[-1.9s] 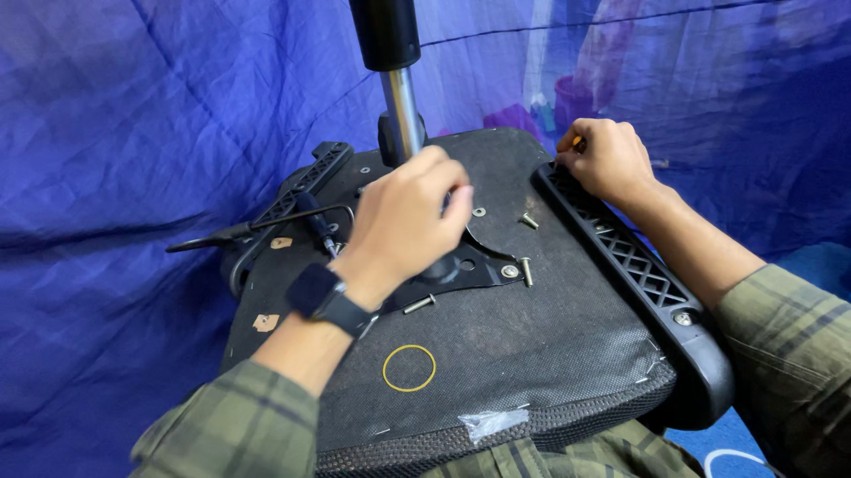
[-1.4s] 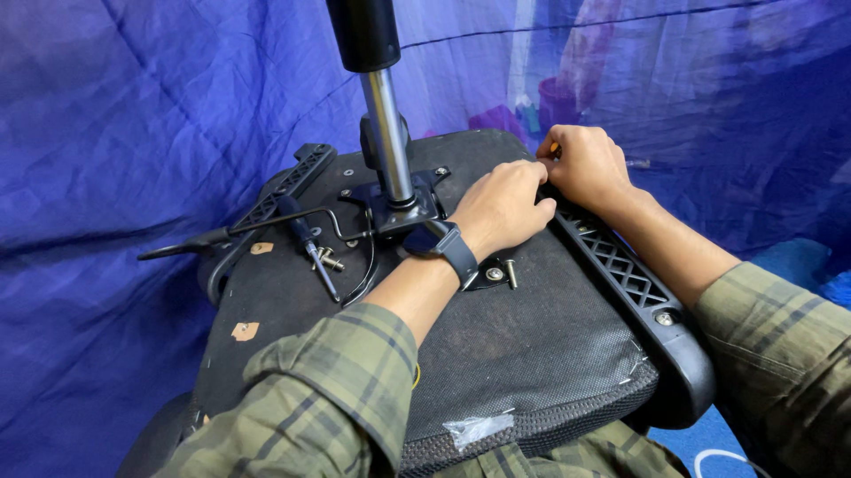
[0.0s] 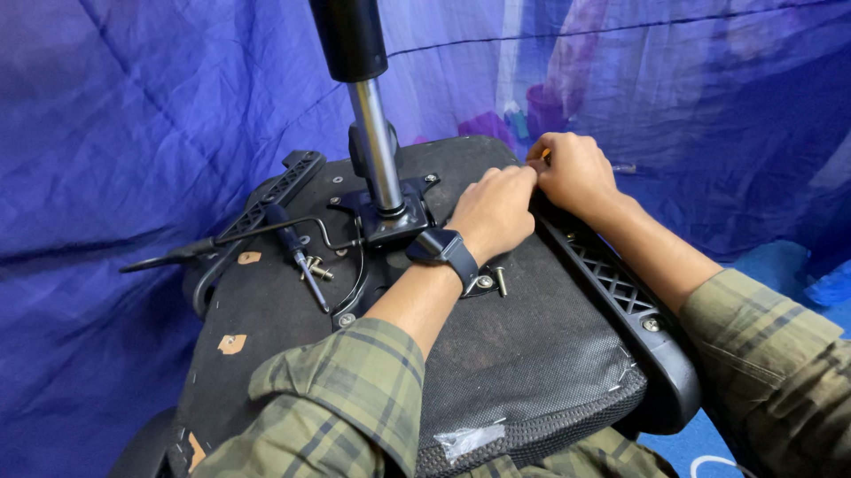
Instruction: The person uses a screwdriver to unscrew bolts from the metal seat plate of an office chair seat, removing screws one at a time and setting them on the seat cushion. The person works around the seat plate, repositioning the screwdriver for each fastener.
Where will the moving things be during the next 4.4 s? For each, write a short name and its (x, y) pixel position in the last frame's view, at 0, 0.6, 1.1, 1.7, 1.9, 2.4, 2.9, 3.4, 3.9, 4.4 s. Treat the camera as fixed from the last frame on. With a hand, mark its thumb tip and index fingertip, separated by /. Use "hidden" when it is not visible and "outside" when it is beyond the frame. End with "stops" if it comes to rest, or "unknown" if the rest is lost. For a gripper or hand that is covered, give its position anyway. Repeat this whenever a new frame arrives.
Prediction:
orange and black screwdriver: (545, 157) hidden hidden (564, 148) (562, 153) (562, 154) (559, 153) (546, 158) stops
left hand: (514, 208)/(524, 191) (513, 196)/(524, 184) (508, 190)/(525, 172) (498, 193)/(518, 169) (498, 197)/(504, 185) (508, 198)/(529, 174) (508, 193)/(525, 180) (491, 197)/(490, 164) (492, 200)/(494, 172) (491, 203)/(495, 173)
right hand: (535, 166)/(534, 157) (535, 142)/(552, 140) (534, 155)/(549, 151) (539, 150)/(553, 152) (539, 160)/(554, 159) (539, 155)/(554, 159) (534, 155)/(551, 155) (529, 171)/(527, 161) (531, 175)/(529, 165) (532, 176)/(534, 167)

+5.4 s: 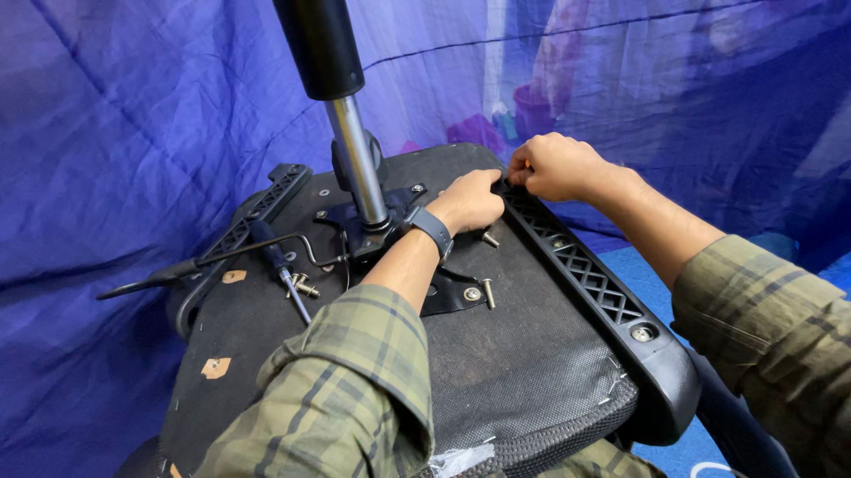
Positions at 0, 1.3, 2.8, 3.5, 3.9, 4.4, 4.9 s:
right hand: (524, 180)/(517, 177) (506, 182)/(510, 177) (498, 138)/(497, 116) (503, 137)/(501, 118) (498, 138)/(498, 120) (499, 140)/(500, 120) (492, 142)/(494, 122)

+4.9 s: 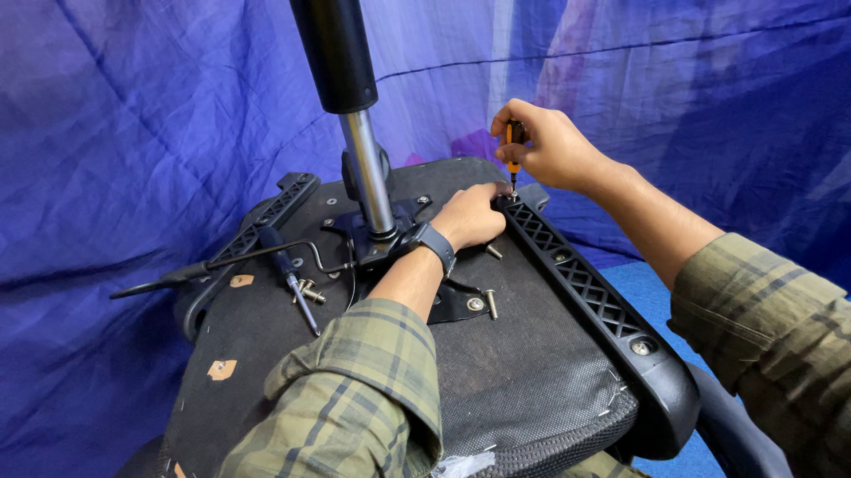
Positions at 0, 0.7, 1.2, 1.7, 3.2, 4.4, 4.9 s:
orange and black screwdriver: (513, 149) (515, 149) (515, 157) (515, 164) (513, 166) (517, 149) (514, 150)
right hand: (499, 155)/(502, 135) (506, 145)/(498, 129) (505, 131)/(522, 125) (507, 134)/(515, 137) (507, 135)/(515, 128) (506, 122)/(498, 124) (519, 114)/(503, 123)

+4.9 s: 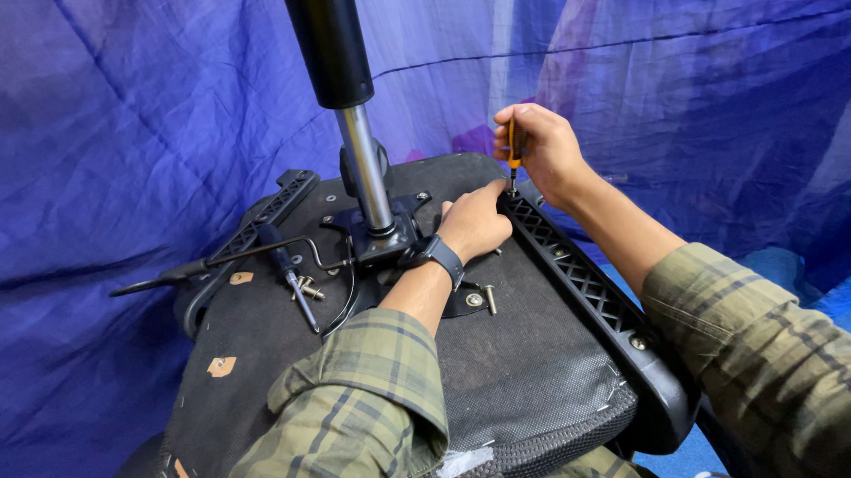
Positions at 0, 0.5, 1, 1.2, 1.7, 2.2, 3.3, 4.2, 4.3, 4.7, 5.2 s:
orange and black screwdriver: (515, 146) (512, 146) (515, 145) (516, 145) (518, 145) (520, 145) (519, 146) (512, 166) (513, 166) (513, 172) (516, 161)
right hand: (519, 110)/(504, 119) (515, 109)/(501, 121) (511, 112)/(501, 118) (510, 111)/(504, 116) (508, 116)/(513, 118) (512, 114)/(516, 116) (511, 113)/(514, 118) (499, 120)/(509, 116) (493, 126)/(510, 122) (503, 129)/(505, 125) (510, 130)/(516, 128)

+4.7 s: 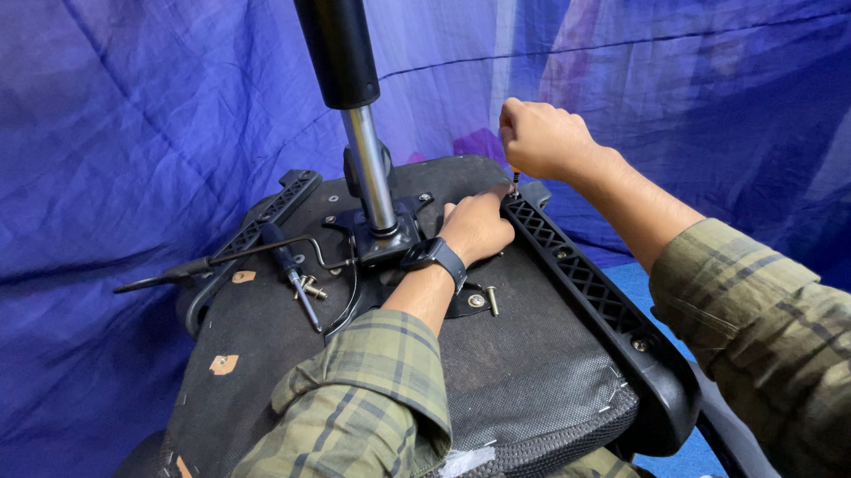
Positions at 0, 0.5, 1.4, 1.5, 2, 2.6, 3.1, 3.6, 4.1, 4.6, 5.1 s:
orange and black screwdriver: (516, 174) (519, 163) (513, 170) (513, 170) (514, 165) (512, 151) (509, 149) (521, 147) (525, 148) (527, 147) (533, 144)
right hand: (506, 131)/(509, 127) (513, 132)/(519, 130) (499, 127)/(508, 129) (497, 131)/(503, 131) (498, 142)/(504, 133) (493, 150)/(501, 132) (491, 128)/(481, 141) (526, 105)/(515, 123) (532, 108)/(515, 122) (534, 104)/(516, 122) (546, 101)/(522, 119)

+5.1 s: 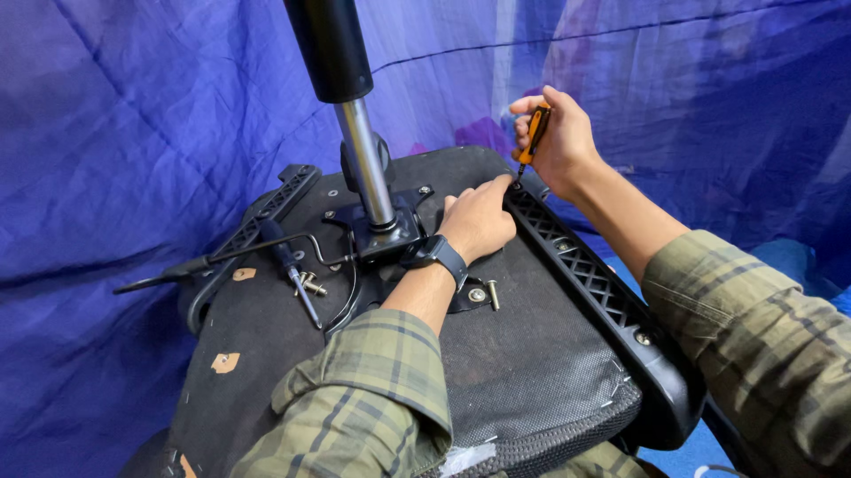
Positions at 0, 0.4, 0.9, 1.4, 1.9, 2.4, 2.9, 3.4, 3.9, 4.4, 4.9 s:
orange and black screwdriver: (533, 138) (518, 149) (511, 152) (514, 155) (522, 142) (525, 141) (520, 153) (513, 148) (523, 146) (514, 161) (516, 165)
right hand: (545, 94)/(522, 112) (507, 109)/(524, 115) (503, 116)/(518, 116) (511, 111)/(506, 120) (526, 97)/(510, 113) (534, 95)/(512, 119) (506, 106)/(522, 113) (501, 113)/(518, 116) (518, 108)/(529, 114) (493, 128)/(509, 126) (495, 129)/(520, 133)

